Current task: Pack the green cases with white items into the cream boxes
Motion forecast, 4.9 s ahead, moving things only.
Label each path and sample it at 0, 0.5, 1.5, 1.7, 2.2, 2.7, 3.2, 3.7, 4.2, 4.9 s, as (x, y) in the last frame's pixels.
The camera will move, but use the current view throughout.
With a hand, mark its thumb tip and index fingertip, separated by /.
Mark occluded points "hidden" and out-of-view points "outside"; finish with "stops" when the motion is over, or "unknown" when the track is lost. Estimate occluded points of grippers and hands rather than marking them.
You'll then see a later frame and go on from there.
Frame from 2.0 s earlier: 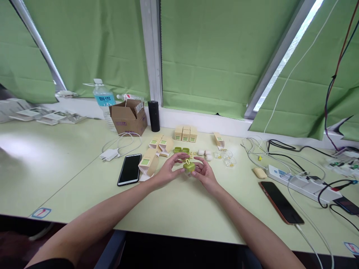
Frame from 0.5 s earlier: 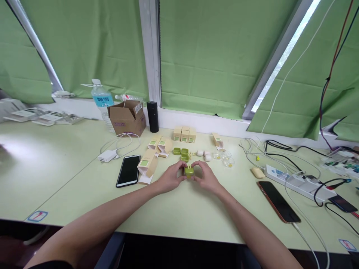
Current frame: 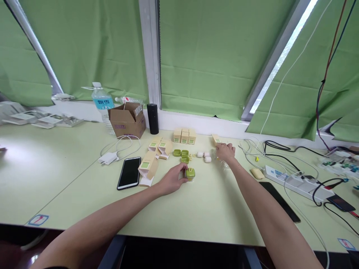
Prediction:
cream box with green label: (217, 140) (217, 133) (188, 162) (188, 163) (191, 161) (191, 162) (192, 161) (193, 160) (191, 161) (190, 162)
left hand: (188, 179)/(188, 172) (189, 179)/(189, 168) (184, 162)/(174, 157) (184, 162)/(175, 157) (185, 170)/(184, 160) (187, 171)/(187, 161) (188, 173)/(188, 160) (193, 183)/(190, 156) (190, 174)/(188, 157) (189, 172)/(186, 159)
right hand: (218, 150)/(215, 149) (218, 148)/(213, 141) (202, 173)/(199, 161) (196, 177)/(194, 162) (196, 174)/(192, 164) (195, 175)/(193, 163) (196, 171)/(194, 163) (197, 170)/(196, 161) (197, 172)/(193, 162) (192, 176)/(191, 163)

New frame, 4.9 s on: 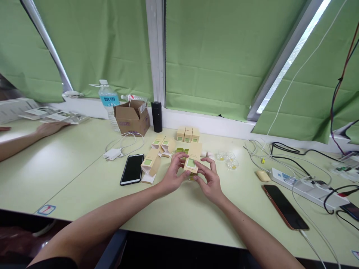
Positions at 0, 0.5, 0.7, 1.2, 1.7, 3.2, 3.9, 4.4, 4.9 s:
green case with clear base: (192, 178) (192, 178) (192, 178) (193, 173) (199, 170) (197, 167) (196, 170) (193, 173) (192, 173)
cream box with green label: (192, 161) (192, 161) (192, 160) (187, 152) (187, 161) (192, 177) stops
left hand: (191, 171)/(189, 158) (192, 171)/(188, 161) (193, 172)/(188, 161) (185, 163)/(180, 156) (185, 166)/(181, 155) (189, 172)/(196, 163) (186, 174)/(193, 158) stops
right hand: (194, 176)/(194, 162) (197, 173)/(194, 164) (197, 173)/(194, 163) (196, 176)/(194, 161) (200, 175)/(200, 159) (199, 174)/(203, 162) (197, 176)/(194, 169) (198, 171)/(194, 173) (202, 167)/(198, 164)

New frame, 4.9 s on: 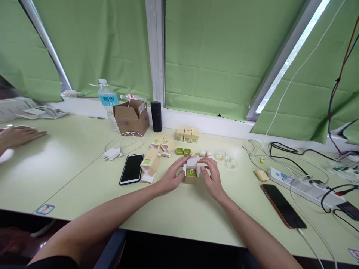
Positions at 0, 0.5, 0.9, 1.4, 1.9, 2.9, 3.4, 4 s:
cream box with green label: (191, 175) (190, 175) (190, 174) (190, 175) (190, 175) (190, 174) (196, 171) (198, 170)
left hand: (185, 171)/(191, 157) (189, 169)/(186, 161) (189, 170)/(189, 163) (187, 171)/(189, 169) (188, 173)/(187, 174) (180, 169)/(184, 167) (185, 177)/(189, 178) (198, 177)/(200, 161)
right hand: (201, 166)/(197, 164) (196, 170)/(198, 166) (196, 170)/(198, 161) (198, 172)/(195, 171) (197, 173)/(194, 175) (194, 179)/(197, 187) (202, 163)/(200, 161) (205, 166)/(202, 167)

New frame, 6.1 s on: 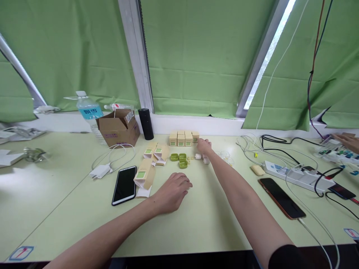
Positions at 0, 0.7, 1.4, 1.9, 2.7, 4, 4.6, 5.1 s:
green case shell: (183, 164) (183, 164) (183, 163) (180, 165) (183, 167) (187, 173) (188, 175) (189, 176)
small yellow loop piece: (189, 161) (189, 161) (189, 161) (188, 162) (199, 164) (190, 173) hidden hidden
left hand: (185, 191)/(191, 192) (184, 193)/(189, 194) (184, 168)/(180, 162) (179, 169)/(178, 164) (185, 172)/(182, 163) (185, 172)/(188, 165) (185, 173)/(189, 167) (187, 176)/(189, 168)
right hand: (197, 145)/(196, 142) (197, 171)/(196, 172) (193, 172)/(190, 162) (189, 172)/(185, 164) (200, 164)/(198, 162) (193, 174)/(187, 173) (193, 174)/(189, 174) (193, 174)/(189, 177)

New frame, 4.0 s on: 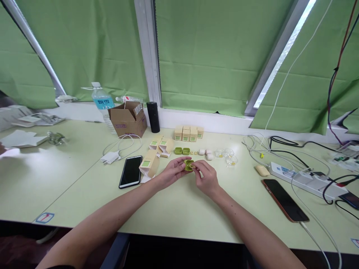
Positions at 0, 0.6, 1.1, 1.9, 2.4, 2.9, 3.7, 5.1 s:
small yellow loop piece: (192, 167) hidden hidden hidden hidden hidden (186, 162) hidden
left hand: (187, 165)/(191, 159) (188, 166)/(192, 161) (189, 169)/(192, 162) (189, 171)/(191, 164) (187, 165)/(189, 159) (192, 168)/(185, 161) (188, 162)/(186, 165) (189, 168)/(190, 158)
right hand: (195, 168)/(189, 166) (196, 167)/(191, 168) (195, 168)/(191, 171) (191, 169)/(189, 173) (195, 167)/(188, 164) (192, 168)/(190, 160) stops

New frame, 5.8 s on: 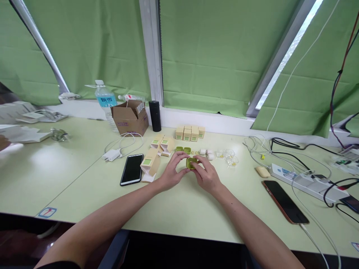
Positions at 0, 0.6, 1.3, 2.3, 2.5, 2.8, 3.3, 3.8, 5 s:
green case shell: (191, 163) (191, 162) (191, 162) (185, 157) (185, 157) (185, 159) (188, 162) stops
small white cylindrical item: (211, 157) (211, 157) (211, 157) (209, 156) (208, 153) (195, 159) (194, 162) (194, 163) (190, 165)
left hand: (190, 168)/(190, 158) (189, 168)/(190, 158) (190, 167)/(191, 158) (186, 162)/(183, 154) (187, 163)/(184, 153) (188, 164)/(187, 154) (191, 168)/(190, 157) (191, 169)/(191, 158) (193, 165)/(195, 160)
right hand: (194, 168)/(188, 163) (193, 168)/(188, 163) (194, 168)/(191, 163) (211, 158)/(209, 155) (208, 155)/(210, 152) (195, 160)/(195, 157) (193, 163)/(191, 160) (194, 162)/(191, 161) (191, 169)/(189, 161)

